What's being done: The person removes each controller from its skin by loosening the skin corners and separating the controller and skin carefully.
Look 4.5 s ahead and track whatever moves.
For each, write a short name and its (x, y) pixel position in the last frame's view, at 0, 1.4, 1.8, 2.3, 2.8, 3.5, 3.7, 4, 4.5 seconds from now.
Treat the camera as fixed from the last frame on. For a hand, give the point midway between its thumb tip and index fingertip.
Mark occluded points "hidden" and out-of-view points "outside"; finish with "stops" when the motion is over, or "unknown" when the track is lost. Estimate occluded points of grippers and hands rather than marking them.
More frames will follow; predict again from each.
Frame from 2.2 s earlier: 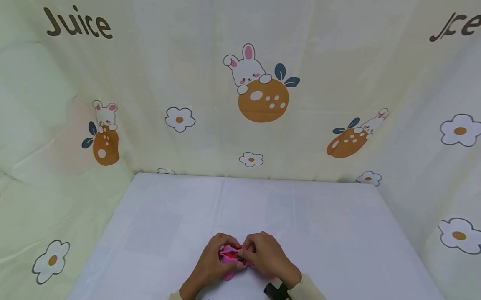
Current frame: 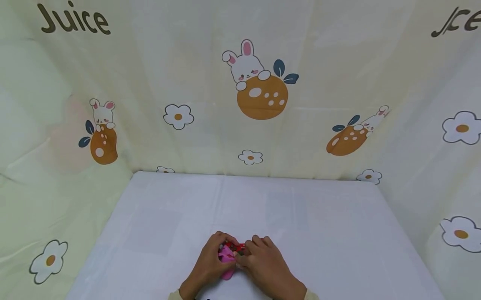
pink silicone controller skin: (228, 257) (248, 260) (248, 260) (248, 261) (248, 261) (246, 253) stops
left hand: (248, 249) (240, 248) (238, 251) (238, 254) (240, 259) (236, 250) stops
right hand: (244, 259) (273, 252) stops

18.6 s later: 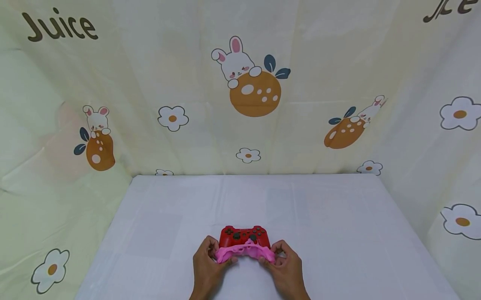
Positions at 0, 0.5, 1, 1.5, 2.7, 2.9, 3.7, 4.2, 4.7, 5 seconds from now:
pink silicone controller skin: (245, 250) (245, 250) (244, 250) (245, 252) (246, 259) stops
left hand: (237, 249) (236, 248) (236, 246) (237, 245) (240, 252) (241, 253) (244, 256) (245, 250) (249, 242) (252, 243)
right hand: (271, 250) (270, 250) (270, 250) (269, 250) (270, 257) (270, 259) (269, 260) (268, 252) (256, 246) (252, 248)

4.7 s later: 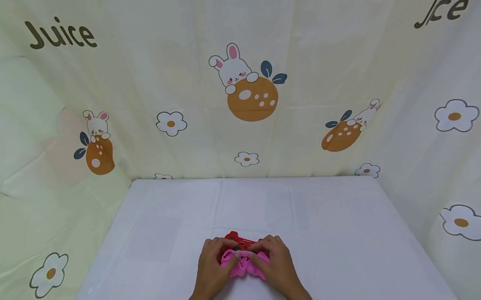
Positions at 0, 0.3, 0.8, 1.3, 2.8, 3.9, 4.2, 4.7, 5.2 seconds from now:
pink silicone controller skin: (245, 262) (243, 262) (241, 260) (242, 259) (248, 258) (251, 267) (250, 272) (252, 280) (253, 282)
left hand: (248, 245) (250, 246) (252, 244) (249, 244) (256, 245) (261, 257) (254, 260) (243, 269) (239, 275)
right hand: (255, 249) (250, 251) (249, 248) (249, 249) (256, 243) (263, 258) (264, 262) (268, 265) (270, 265)

